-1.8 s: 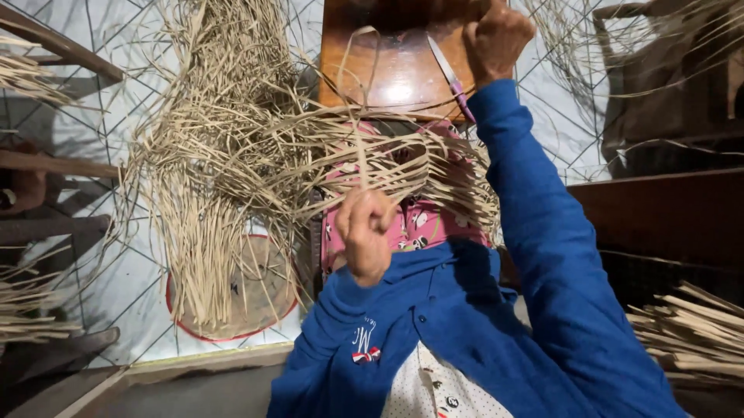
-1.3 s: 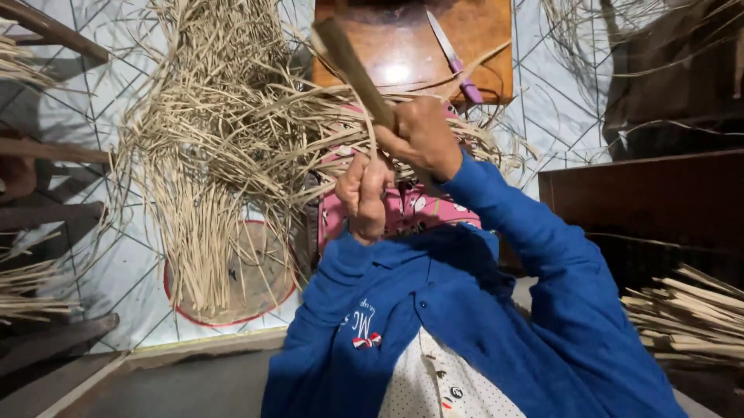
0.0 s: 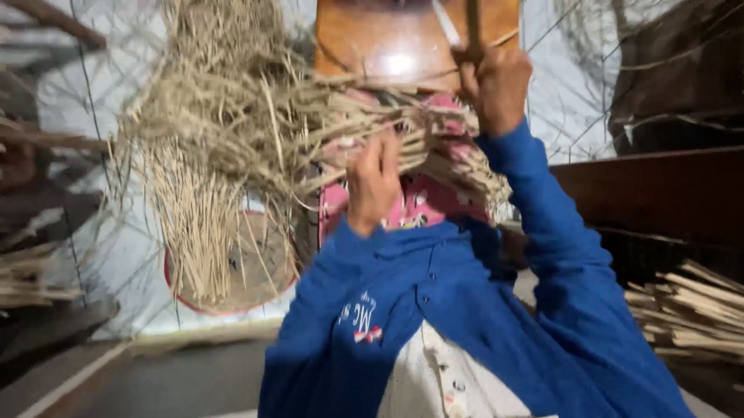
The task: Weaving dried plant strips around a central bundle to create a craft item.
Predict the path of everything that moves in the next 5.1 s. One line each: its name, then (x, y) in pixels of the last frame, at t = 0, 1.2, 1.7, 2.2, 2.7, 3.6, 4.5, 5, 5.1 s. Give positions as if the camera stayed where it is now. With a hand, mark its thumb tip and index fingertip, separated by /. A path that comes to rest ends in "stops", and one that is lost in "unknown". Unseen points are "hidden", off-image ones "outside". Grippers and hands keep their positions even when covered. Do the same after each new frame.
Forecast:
purple-handled knife: (448, 28) (458, 7) (398, 66) (414, 93) (421, 95) (420, 98) (411, 108) (448, 140) (457, 103)
flat wooden stick: (474, 33) (388, 198) stops
long dried plant strip: (395, 125) (397, 135) (412, 138) (418, 153) (422, 151) (422, 153) (420, 166) stops
left hand: (398, 148)/(399, 148) (394, 147)/(399, 135) (406, 147)/(407, 139) (412, 152)/(410, 143) (416, 151)/(414, 142) (417, 150)/(417, 143) (414, 155)/(416, 152) (414, 160)/(415, 155) (415, 163)/(414, 156)
right hand: (461, 61)/(464, 63) (472, 28)/(472, 29) (428, 125)/(420, 113) (433, 153)/(421, 136) (436, 153)/(424, 138) (438, 156)/(428, 139) (431, 166)/(422, 150) (435, 176)/(426, 165) (434, 161)/(432, 157)

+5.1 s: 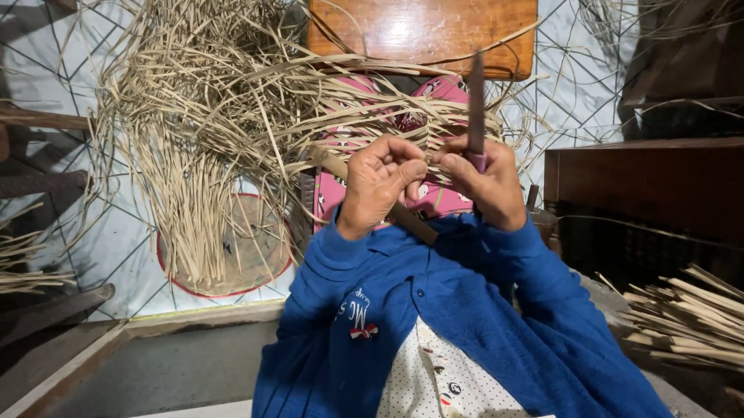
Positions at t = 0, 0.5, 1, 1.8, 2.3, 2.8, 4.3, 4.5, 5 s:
purple-handled knife: (477, 122) (461, 125) (459, 118) (473, 121) (494, 107) (525, 107) (521, 112) (501, 123) (532, 103)
long dried plant strip: (431, 164) (433, 177) (426, 162) (434, 159) (435, 159) (444, 173) (437, 172) (446, 158) (449, 163)
left hand: (422, 162)/(421, 154) (428, 179)/(425, 170) (439, 165)/(410, 178) (435, 165)/(419, 185) (423, 172)/(427, 185) (436, 189)/(430, 197) (440, 182)/(427, 187) (445, 164)/(442, 178) (433, 189)/(430, 199)
right hand: (443, 160)/(441, 154) (438, 173)/(442, 174) (434, 162)/(432, 170) (442, 159)/(439, 161) (448, 154)/(443, 155) (466, 142)/(459, 147) (472, 140)/(462, 143) (455, 147)/(452, 147) (483, 125)/(474, 131)

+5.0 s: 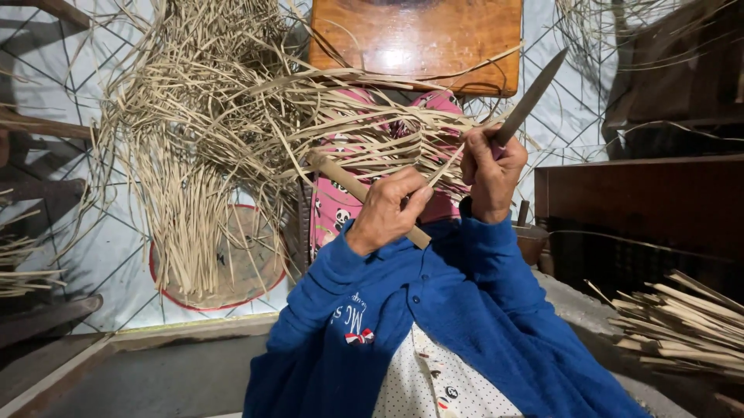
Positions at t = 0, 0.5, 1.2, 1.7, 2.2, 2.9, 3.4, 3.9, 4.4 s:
purple-handled knife: (521, 110) (547, 66) (443, 32) (451, 45) stops
long dried plant strip: (445, 166) (431, 146) (378, 113) (383, 116) (404, 155) (426, 99) (468, 162) (491, 134) (424, 187)
left hand: (430, 191)/(428, 200) (382, 190)/(380, 200) (354, 168)/(359, 174) (363, 173)/(366, 179) (394, 168)/(396, 177) (402, 143)/(410, 122) (461, 173)/(464, 175) (404, 191)/(410, 187) (398, 193)/(393, 188)
right hand: (477, 132)/(469, 138) (500, 89)/(497, 97) (452, 47)/(458, 37) (410, 64)/(413, 71) (413, 161)/(403, 153) (560, 192)/(561, 180) (477, 170)/(466, 153) (610, 61)/(595, 70) (466, 146)/(452, 150)

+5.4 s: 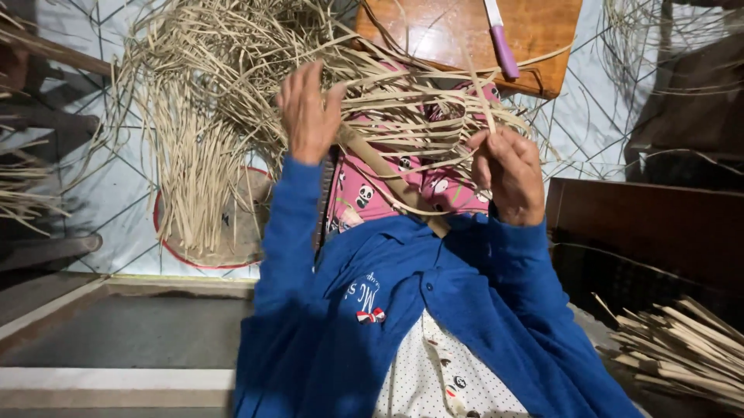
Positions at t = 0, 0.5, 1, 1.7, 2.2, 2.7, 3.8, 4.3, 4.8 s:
long dried plant strip: (428, 212) (565, 198) (466, 212) (575, 107) (510, 147) (506, 126) (466, 142) (455, 158) (467, 147)
left hand: (343, 88)/(322, 62) (336, 87)/(335, 96) (352, 55)/(361, 64) (407, 109)/(404, 79) (333, 121)/(333, 120) (296, 142)/(293, 139) (401, 160)/(399, 139) (450, 174)/(455, 180) (399, 180)/(401, 183)
right hand: (495, 137)/(472, 141) (704, 211)/(690, 200) (657, 225)/(640, 229) outside (672, 151)/(642, 134) (660, 120)/(634, 113) (561, 120)/(539, 122) (455, 156)/(446, 151) (558, 106)/(564, 117)

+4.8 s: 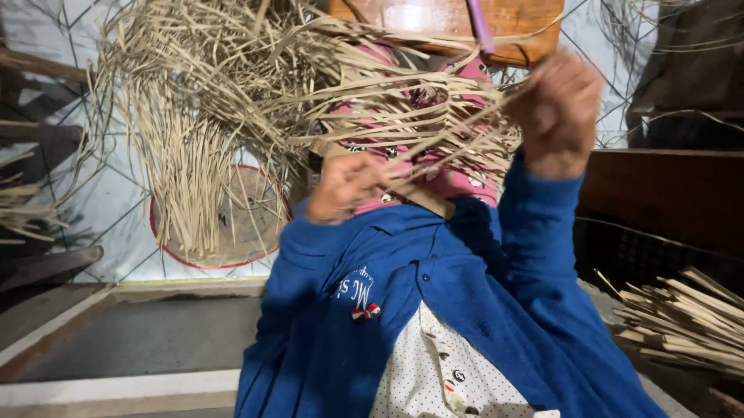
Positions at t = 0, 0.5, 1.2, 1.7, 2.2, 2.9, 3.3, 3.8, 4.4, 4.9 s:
long dried plant strip: (448, 134) (426, 101) (445, 103) (405, 113) (458, 78) (439, 79) (433, 92) (436, 98) (433, 102) hidden
left hand: (380, 173)/(382, 176) (245, 153)/(247, 156) (434, 105)/(438, 100) (310, 109)/(319, 107) (424, 105)/(403, 106) (431, 103)/(430, 107) (428, 106)/(413, 109) (421, 112)/(422, 113) (411, 119)/(411, 119) (412, 119)/(411, 117)
right hand: (542, 81)/(549, 93) (623, 0)/(606, 18) (449, 101)/(454, 101) (485, 110)/(477, 109) (486, 98)/(478, 87) (449, 76)/(449, 72) (452, 82)/(449, 77) (448, 91)/(445, 88) (434, 109)/(447, 104) (433, 106)/(427, 93)

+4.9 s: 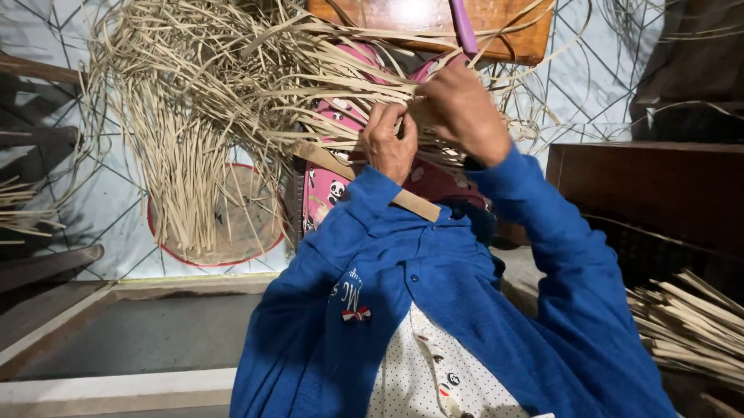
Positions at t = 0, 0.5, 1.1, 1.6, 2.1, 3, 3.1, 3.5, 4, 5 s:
woven bundle of dried strips: (421, 116) (419, 116) (429, 116) (427, 118) (424, 116) (442, 119) (444, 119) (442, 114) (438, 132) (422, 128)
left hand: (407, 117)/(406, 115) (405, 115)/(410, 106) (411, 112)/(413, 111) (423, 124)/(421, 112) (416, 113)/(415, 109) (428, 109)/(425, 105) (427, 109)/(428, 105) (426, 115)/(429, 105) (437, 111)/(425, 119) (335, 56)/(335, 64)
right hand: (429, 103)/(422, 90) (423, 125)/(428, 122) (431, 115)/(441, 109) (435, 106)/(434, 104) (430, 107)/(426, 87) (441, 114)/(452, 114) (453, 113)/(451, 114) (452, 97)/(438, 74) (445, 121)/(443, 117) (432, 144)/(424, 124)

